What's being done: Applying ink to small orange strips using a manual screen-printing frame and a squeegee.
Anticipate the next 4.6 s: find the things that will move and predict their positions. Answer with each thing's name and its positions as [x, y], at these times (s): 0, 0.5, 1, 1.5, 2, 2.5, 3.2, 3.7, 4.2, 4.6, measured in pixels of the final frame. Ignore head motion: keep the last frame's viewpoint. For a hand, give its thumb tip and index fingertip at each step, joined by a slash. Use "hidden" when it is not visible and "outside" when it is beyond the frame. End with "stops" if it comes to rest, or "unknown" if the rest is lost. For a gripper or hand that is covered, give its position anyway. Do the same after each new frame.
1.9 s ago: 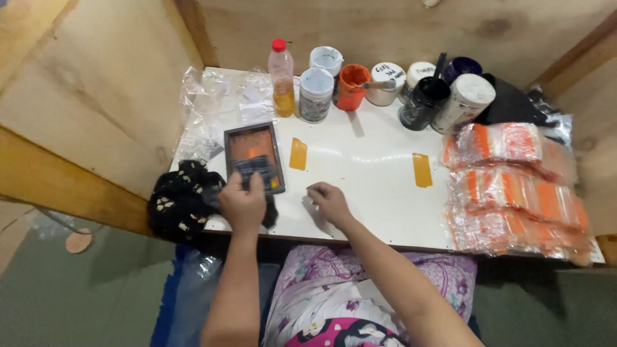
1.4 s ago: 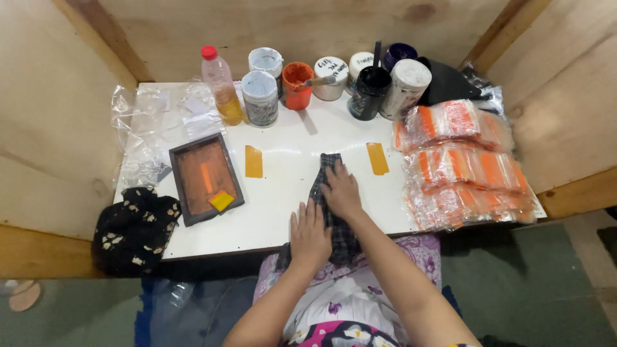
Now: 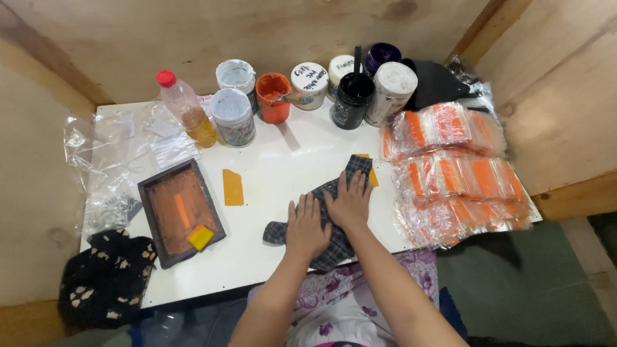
dark plaid cloth: [329, 214] [327, 187] [277, 169] [266, 192] [273, 227] [251, 230] [257, 202] [343, 195] [330, 220] [265, 236]
left hand: [332, 225]/[317, 202] [329, 189]/[318, 169] [279, 173]/[265, 153] [273, 200]/[253, 183] [282, 230]/[258, 211] [275, 235]/[253, 220] [275, 207]/[256, 194] [352, 211]/[340, 188] [336, 233]/[325, 207] [274, 243]/[255, 220]
right hand: [324, 191]/[344, 173] [323, 161]/[354, 144] [270, 147]/[291, 128] [254, 176]/[261, 152] [250, 200]/[258, 189] [224, 216]/[218, 204] [231, 180]/[237, 159] [332, 162]/[357, 149] [322, 186]/[347, 170] [248, 214]/[259, 186]

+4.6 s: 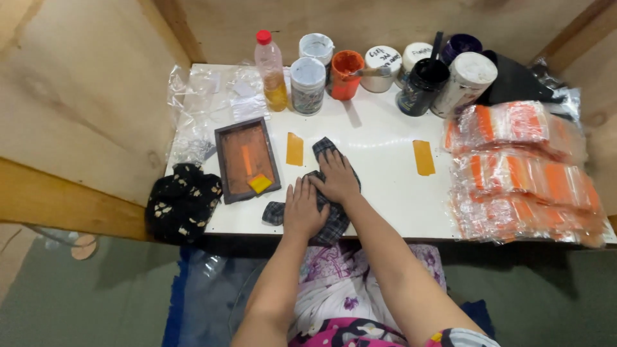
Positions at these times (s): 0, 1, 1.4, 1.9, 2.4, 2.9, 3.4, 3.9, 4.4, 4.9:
dark plaid cloth: [320, 200] [325, 201] [335, 199] [335, 218] [344, 223] [347, 226] [349, 222] [352, 223] [354, 221] [355, 217]
screen-printing frame: [247, 159] [255, 160] [293, 160] [321, 154] [348, 162] [355, 165] [360, 163] stops
yellow squeegee: [259, 183] [259, 183] [305, 189] [326, 187] [347, 195] [354, 200] [358, 198] [363, 198] [361, 198] [358, 195]
left hand: [329, 206]/[315, 183] [240, 185]/[236, 186] [269, 188]/[266, 181] [291, 176]/[289, 167] [314, 179]/[312, 168] [319, 182]/[317, 168] [324, 180]/[322, 166] stops
right hand: [309, 176]/[321, 156] [331, 172]/[328, 163] [358, 157]/[341, 156] [363, 165]/[347, 155] [378, 153]/[358, 143] [395, 153]/[370, 143] [410, 156]/[378, 144] [427, 158]/[388, 148] [433, 163]/[393, 151] [439, 160]/[395, 146]

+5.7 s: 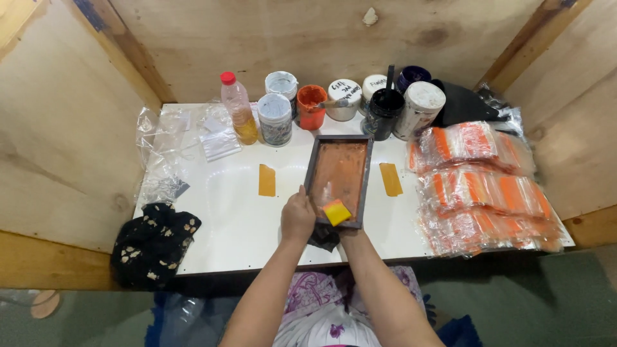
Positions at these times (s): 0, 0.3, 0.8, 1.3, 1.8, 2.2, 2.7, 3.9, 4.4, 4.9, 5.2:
dark plaid cloth: [325, 236] [330, 238] [331, 241] [324, 232] [329, 240] [340, 220] [347, 215] [234, 212] [220, 191] [227, 195] [228, 195]
screen-printing frame: [338, 180] [347, 185] [354, 194] [329, 170] [343, 188] [305, 166] [310, 168] stops
yellow squeegee: [336, 212] [343, 218] [347, 227] [328, 203] [337, 222] [307, 195] [320, 189] stops
left hand: [306, 200]/[303, 187] [312, 204]/[309, 191] [316, 209]/[315, 197] [300, 192]/[295, 178] [310, 207]/[308, 195] [278, 192]/[274, 183] [296, 186]/[292, 176] [253, 217]/[244, 200] [236, 197]/[228, 182] [225, 189]/[224, 196] [212, 173]/[192, 171]
right hand: [369, 175]/[347, 170] [357, 182]/[338, 177] [343, 193]/[329, 187] [342, 204]/[331, 195] [359, 190]/[359, 178] [362, 199]/[358, 191] [388, 197]/[395, 180] [256, 214]/[248, 209] [238, 197]/[230, 189] [228, 171]/[232, 168] [231, 168]/[237, 169]

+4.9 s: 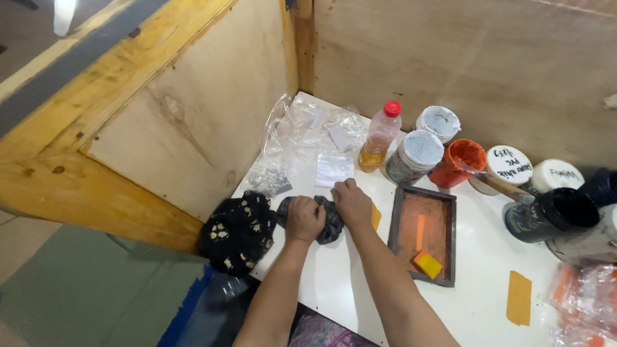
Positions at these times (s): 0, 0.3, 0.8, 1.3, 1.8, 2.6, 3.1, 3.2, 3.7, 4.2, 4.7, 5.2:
dark plaid cloth: [323, 219] [324, 219] [324, 219] [327, 233] [300, 238] [285, 236] [243, 224] [252, 234] stops
screen-printing frame: [422, 234] [422, 234] [422, 234] [422, 234] [422, 234] [372, 232] [329, 214] [333, 221] stops
yellow squeegee: [427, 264] [427, 264] [427, 264] [427, 264] [427, 264] [366, 259] [320, 240] [326, 248] stops
clear plastic strip: hidden hidden hidden [314, 165] [492, 256] [476, 267] [481, 275] [481, 275] [485, 281] [451, 263] [446, 262] [438, 255]
left hand: [320, 207]/[316, 213] [318, 188]/[298, 174] [329, 197]/[332, 183] [317, 211]/[311, 219] [363, 232]/[357, 218] [336, 244]/[332, 245] [291, 223]/[279, 215] [326, 242]/[310, 221] [465, 289]/[460, 261] [410, 280]/[408, 257] [396, 266]/[392, 254] [381, 234]/[376, 228]
right hand: [333, 191]/[336, 188] [337, 189]/[341, 192] [341, 186]/[340, 183] [332, 193]/[336, 193] [528, 309]/[551, 308] [515, 308]/[520, 301] [521, 312]/[563, 320] [499, 311]/[527, 305] [476, 327]/[496, 319] [473, 306]/[490, 297] [475, 301]/[484, 292] [479, 298]/[485, 290]

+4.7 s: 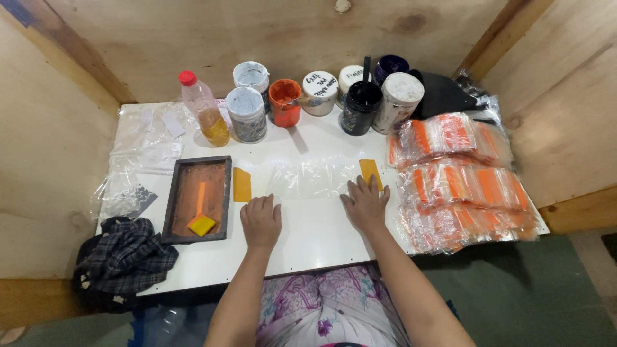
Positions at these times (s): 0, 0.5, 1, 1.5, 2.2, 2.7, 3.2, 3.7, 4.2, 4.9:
clear plastic strip: [310, 179] [306, 178] [309, 176] [305, 180] [303, 181] [306, 181] [309, 185] [312, 184] [313, 183] [297, 192]
left hand: [278, 205]/[272, 198] [260, 189]/[255, 186] [302, 206]/[285, 195] [283, 199]/[256, 191] [279, 213]/[260, 204] [282, 212]/[265, 205] [285, 211]/[266, 204] [286, 212]/[267, 203] [284, 212]/[266, 205] [273, 213]/[259, 202]
right hand: [343, 194]/[348, 185] [344, 191]/[348, 184] [347, 191]/[351, 184] [349, 190]/[355, 182] [349, 189]/[353, 183] [351, 191]/[357, 189] [355, 191]/[363, 188] [356, 189]/[363, 188] [358, 188]/[364, 187] [321, 199]/[328, 185]

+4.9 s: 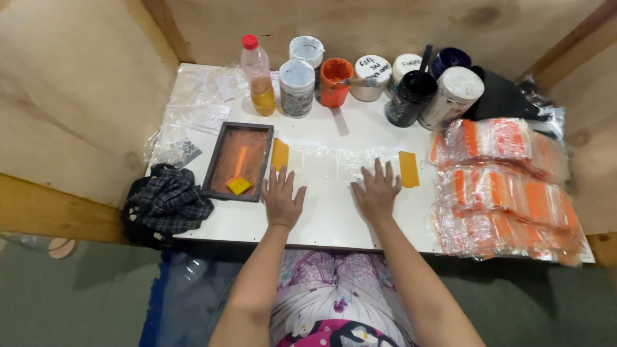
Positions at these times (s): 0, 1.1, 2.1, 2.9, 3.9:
screen-printing frame: [239, 161] [305, 157] [383, 168] stops
yellow squeegee: [238, 185] [310, 185] [388, 192] [389, 192] [405, 193]
clear plastic strip: [339, 165] [349, 157] stops
left hand: [305, 186]/[293, 173] [285, 199]/[272, 185] [359, 200]/[355, 190] [362, 203]/[359, 190] [365, 204]/[366, 197]
right hand: [353, 182]/[363, 170] [328, 187]/[333, 173] [407, 198]/[410, 188] [388, 205]/[394, 193] [413, 198]/[411, 197]

